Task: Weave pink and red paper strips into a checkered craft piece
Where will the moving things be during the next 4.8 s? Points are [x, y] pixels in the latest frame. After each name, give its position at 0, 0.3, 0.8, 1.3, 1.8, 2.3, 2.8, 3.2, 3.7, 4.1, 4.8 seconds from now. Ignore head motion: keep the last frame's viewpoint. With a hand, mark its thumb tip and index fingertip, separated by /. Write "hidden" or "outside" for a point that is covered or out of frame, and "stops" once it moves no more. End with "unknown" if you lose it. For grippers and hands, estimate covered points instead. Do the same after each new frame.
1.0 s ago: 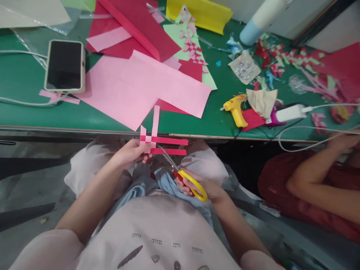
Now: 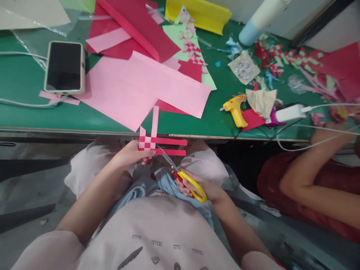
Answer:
scissors with yellow and red handles: [180, 173] [180, 174] [180, 172] [179, 172] [179, 172] [179, 172] [180, 172] [188, 175] [198, 174] [202, 167] [206, 143]
pink and red woven paper piece: [148, 143] [148, 142] [148, 143] [148, 143] [148, 143] [149, 144] [148, 144] [148, 141] [146, 134] [155, 104] [161, 100]
left hand: [156, 154]/[152, 155] [156, 153]/[153, 154] [158, 154]/[153, 154] [157, 154]/[153, 154] [157, 154]/[152, 155] [158, 155]/[153, 156] [157, 154]/[152, 155] [156, 153]/[151, 154] [149, 151]/[142, 152] [146, 107]/[141, 102] [129, 89]/[131, 90]
right hand: [181, 181]/[180, 180] [181, 180]/[181, 179] [180, 178]/[178, 177] [179, 177]/[179, 178] [180, 171]/[181, 180] [179, 178]/[180, 179] [180, 180]/[179, 177] [189, 183]/[182, 175] [202, 187]/[189, 171] [206, 180]/[191, 163] [208, 152]/[194, 139]

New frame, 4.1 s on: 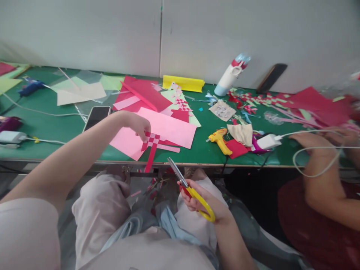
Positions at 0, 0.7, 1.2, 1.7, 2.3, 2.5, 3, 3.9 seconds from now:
scissors with yellow and red handles: [188, 190] [193, 169] [190, 166] [183, 157] [183, 156] [183, 156] [186, 183] [175, 189]
pink and red woven paper piece: [154, 140] [158, 136] [158, 136] [158, 136] [158, 136] [158, 137] [157, 143] [156, 155]
left hand: [146, 142]/[143, 138] [136, 131]/[138, 131] [141, 156]/[142, 157] [146, 166]/[150, 159] [145, 163]/[146, 158] [142, 163]/[145, 161] [141, 176]/[143, 170] [139, 172]/[138, 177]
right hand: [190, 200]/[181, 187] [193, 176]/[184, 166] [190, 168]/[183, 165] [181, 154]/[178, 161] [182, 153]/[177, 159] [183, 154]/[177, 160] [187, 187]/[181, 180] [176, 200]/[170, 187]

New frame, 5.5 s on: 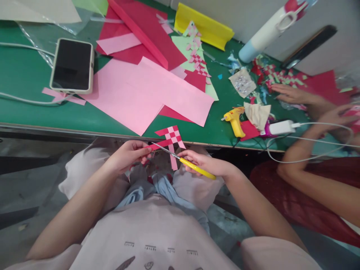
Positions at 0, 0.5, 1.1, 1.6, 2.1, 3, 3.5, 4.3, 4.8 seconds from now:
scissors with yellow and red handles: [182, 160] [182, 160] [180, 160] [180, 161] [180, 161] [179, 161] [179, 161] [179, 158] [181, 153]
left hand: [155, 150]/[151, 154] [153, 150]/[149, 156] [153, 149]/[149, 155] [154, 149]/[150, 156] [155, 149]/[150, 156] [155, 153]/[150, 156] [156, 153]/[150, 157] [158, 147]/[151, 154] [154, 139]/[147, 148]
right hand: [184, 171]/[178, 157] [185, 169]/[177, 157] [183, 170]/[176, 158] [182, 171]/[176, 159] [182, 172]/[177, 161] [181, 169]/[176, 163] [181, 170]/[176, 163] [181, 159]/[177, 161] [183, 155]/[180, 156]

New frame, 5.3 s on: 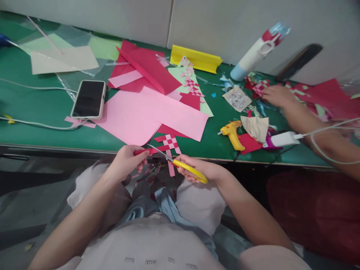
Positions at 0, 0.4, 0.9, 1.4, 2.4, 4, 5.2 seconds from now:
scissors with yellow and red handles: [176, 163] [176, 160] [180, 161] [183, 173] [187, 193] [211, 170] [195, 178]
pink and red woven paper piece: [170, 142] [170, 142] [170, 142] [170, 142] [170, 145] [168, 143] [141, 158]
red paper strip offcut: [143, 151] [143, 156] [143, 172] hidden hidden hidden hidden
left hand: [151, 153]/[150, 157] [148, 158]/[144, 164] [142, 173]/[141, 179] unknown
right hand: [178, 157]/[177, 166] [176, 156]/[177, 167] [186, 165]/[180, 169] unknown

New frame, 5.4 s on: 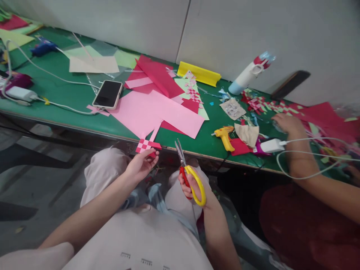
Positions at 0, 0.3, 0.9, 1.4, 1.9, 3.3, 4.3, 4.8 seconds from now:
scissors with yellow and red handles: [186, 169] [184, 171] [180, 172] [177, 171] [181, 172] [176, 189] [173, 186] [173, 187]
pink and red woven paper piece: [146, 146] [148, 149] [148, 154] [150, 162] [148, 163] [146, 182] stops
left hand: [154, 150]/[152, 149] [141, 146]/[149, 148] [150, 149]/[148, 151] [155, 152]/[155, 152] [153, 146]/[152, 150] [159, 174]/[152, 180] [157, 172]/[150, 179] [157, 171]/[152, 179]
right hand: [187, 173]/[184, 171] [181, 169]/[181, 172] [179, 172]/[178, 171] [175, 176]/[175, 170] [179, 177]/[177, 172] [176, 197]/[171, 187] [176, 192]/[169, 186] [174, 192]/[170, 187]

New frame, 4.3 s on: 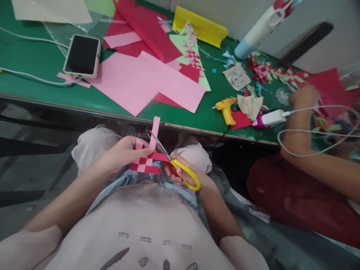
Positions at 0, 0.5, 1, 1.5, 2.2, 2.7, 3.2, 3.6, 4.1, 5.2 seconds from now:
left hand: [156, 150]/[148, 158] [155, 149]/[150, 157] [156, 149]/[149, 155] [155, 148]/[145, 157] [155, 145]/[146, 156] [155, 146]/[151, 156] [155, 146]/[151, 157] [156, 147]/[151, 158] [155, 148]/[147, 159] [155, 149]/[140, 161]
right hand: [177, 168]/[169, 162] [175, 168]/[170, 164] [174, 166]/[167, 162] [172, 169]/[167, 163] [171, 169]/[166, 163] [171, 169]/[166, 163] [173, 169]/[166, 163] [171, 171]/[166, 164] [170, 171]/[166, 164] [168, 172]/[167, 166]

